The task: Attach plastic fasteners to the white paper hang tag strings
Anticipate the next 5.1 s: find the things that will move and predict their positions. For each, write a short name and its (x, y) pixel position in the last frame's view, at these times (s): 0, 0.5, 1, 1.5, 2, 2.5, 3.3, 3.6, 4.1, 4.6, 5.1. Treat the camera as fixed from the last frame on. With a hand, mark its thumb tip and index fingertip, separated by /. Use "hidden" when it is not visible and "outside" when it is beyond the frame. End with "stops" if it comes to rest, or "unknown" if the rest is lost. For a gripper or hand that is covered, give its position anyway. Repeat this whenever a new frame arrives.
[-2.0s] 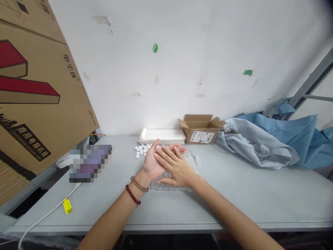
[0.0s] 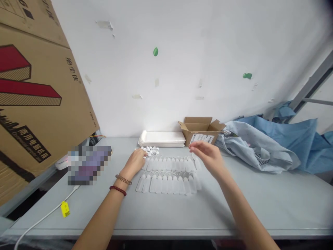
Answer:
translucent plastic dropper bottle: (197, 164) (197, 164) (197, 164) (197, 164) (197, 162) (177, 157) (176, 162) stops
small white plastic cap: hidden hidden hidden hidden (149, 151) (163, 152) (168, 156) (165, 153) (169, 156) stops
left hand: (142, 157)/(148, 158) (142, 159)/(147, 159) (140, 158)/(145, 159) (146, 151)/(147, 147) (151, 152)/(153, 149) (164, 152)/(164, 150) (169, 158)/(169, 155) (166, 154)/(166, 152) (169, 157)/(170, 154) (170, 157)/(169, 156) (170, 159)/(171, 154)

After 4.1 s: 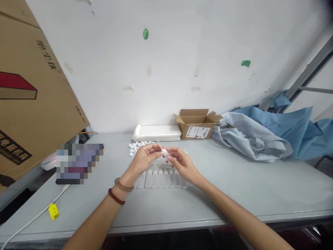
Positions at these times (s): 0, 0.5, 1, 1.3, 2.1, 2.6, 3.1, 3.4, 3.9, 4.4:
translucent plastic dropper bottle: (170, 157) (170, 158) (171, 157) (172, 160) (168, 154) (169, 156) (169, 156) (168, 153) (171, 156) (176, 147)
small white plastic cap: (164, 151) (164, 151) (165, 152) (164, 154) (162, 152) (162, 155) (163, 155) (162, 153) (165, 156) (171, 147)
left hand: (164, 152)/(165, 149) (166, 152)/(165, 151) (166, 154)/(166, 148) (167, 157)/(168, 156) (163, 153)/(164, 151) (165, 153)/(164, 161) (166, 154)/(166, 160) (165, 150)/(165, 163) (167, 156)/(164, 166) (154, 150)/(157, 153)
right hand: (169, 156)/(166, 152) (172, 153)/(170, 150) (171, 152)/(169, 150) (171, 154)/(167, 153) (172, 154)/(170, 159) (173, 153)/(176, 162) (173, 152)/(177, 161) (173, 153)/(171, 152) (175, 152)/(179, 160) (181, 145)/(181, 150)

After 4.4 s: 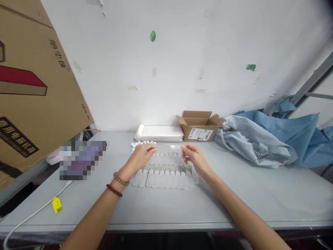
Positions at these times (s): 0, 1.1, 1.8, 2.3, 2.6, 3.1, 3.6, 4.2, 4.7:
translucent plastic dropper bottle: (178, 148) (191, 143) stops
small white plastic cap: (173, 147) (187, 143) stops
translucent plastic dropper bottle: hidden (189, 160) (190, 146) (169, 154) (171, 156) (171, 158) (173, 158) (172, 159) (172, 161)
small white plastic cap: hidden (148, 146) (159, 149) (164, 150) (165, 152) (166, 156) (167, 155) (167, 156) (166, 158)
left hand: (156, 150)/(159, 153) (152, 149)/(149, 146) (162, 150)/(159, 147) (164, 151)/(163, 147) (165, 152)/(164, 149) (167, 155)/(161, 155) (167, 157)/(161, 155) (168, 157)/(169, 159) (169, 156)/(165, 165)
right hand: (183, 146)/(183, 151) (195, 148)/(193, 149) (188, 148)/(191, 149) (171, 157)/(168, 158) (171, 155)/(168, 160) (173, 155)/(170, 158) stops

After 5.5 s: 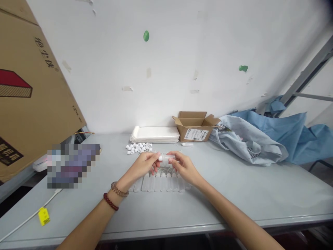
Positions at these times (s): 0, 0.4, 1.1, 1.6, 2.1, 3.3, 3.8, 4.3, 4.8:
translucent plastic dropper bottle: (166, 159) (168, 159) (168, 158) (169, 158) (168, 159) (187, 148) stops
small white plastic cap: (160, 158) (162, 159) (162, 158) (163, 159) (162, 158) (183, 148) stops
small white plastic cap: hidden hidden hidden hidden hidden hidden hidden (137, 147) (146, 150)
left hand: (162, 153)/(160, 165) (164, 159)/(162, 163) (165, 160)/(164, 165) (166, 160)/(164, 167) (164, 157)/(161, 171) (142, 151)/(146, 152) (140, 151)/(144, 152) (141, 146)/(139, 148) (151, 150)/(149, 151)
right hand: (169, 159)/(167, 158) (170, 159)/(167, 159) (171, 157)/(170, 161) (173, 153)/(173, 161) (171, 159)/(167, 158) (190, 149)/(187, 146) (192, 148)/(188, 144) (189, 150)/(187, 149) (182, 160)/(186, 163)

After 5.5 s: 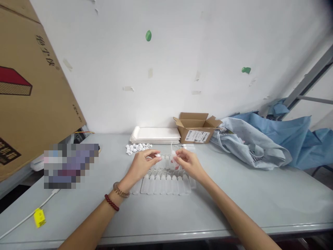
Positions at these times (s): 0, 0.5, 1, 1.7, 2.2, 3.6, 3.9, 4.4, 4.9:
translucent plastic dropper bottle: (175, 158) (169, 163) (168, 163) (169, 164) (169, 165) (168, 159) stops
small white plastic cap: (158, 156) (162, 158) (162, 160) (163, 161) (163, 163) (162, 158) stops
left hand: (161, 158)/(161, 154) (163, 159)/(164, 154) (165, 160)/(167, 164) (166, 162)/(166, 167) (166, 163)/(163, 171) (164, 157)/(163, 166) (164, 161)/(163, 165) (163, 157)/(163, 168) (164, 157)/(164, 160)
right hand: (174, 157)/(176, 157) (169, 160)/(167, 162) (171, 158)/(168, 161) (172, 157)/(169, 161) (172, 157)/(169, 162) (172, 158)/(170, 157) (173, 158)/(173, 165) stops

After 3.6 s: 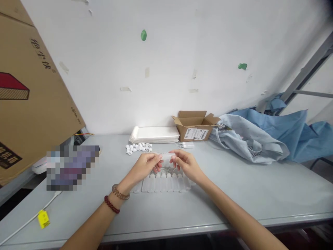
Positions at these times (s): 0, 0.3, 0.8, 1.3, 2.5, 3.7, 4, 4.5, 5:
translucent plastic dropper bottle: (168, 157) (167, 159) (168, 158) (168, 158) (169, 158) (189, 149) stops
small white plastic cap: (161, 157) (161, 158) (162, 157) (162, 157) (163, 158) (184, 148) stops
small white plastic cap: hidden hidden hidden hidden hidden hidden hidden (147, 151) (156, 155)
left hand: (163, 155)/(162, 165) (163, 159)/(163, 163) (163, 155)/(163, 166) (164, 156)/(163, 158) (163, 161)/(165, 160) (132, 155)/(136, 154) (132, 153)/(133, 148) (150, 153)/(150, 150) (159, 157)/(158, 155)
right hand: (172, 156)/(169, 155) (173, 156)/(173, 164) (174, 154)/(174, 162) (173, 154)/(173, 163) (173, 154)/(178, 164) (192, 150)/(190, 147) (188, 147)/(187, 147) (178, 157)/(181, 159) (180, 154)/(184, 159)

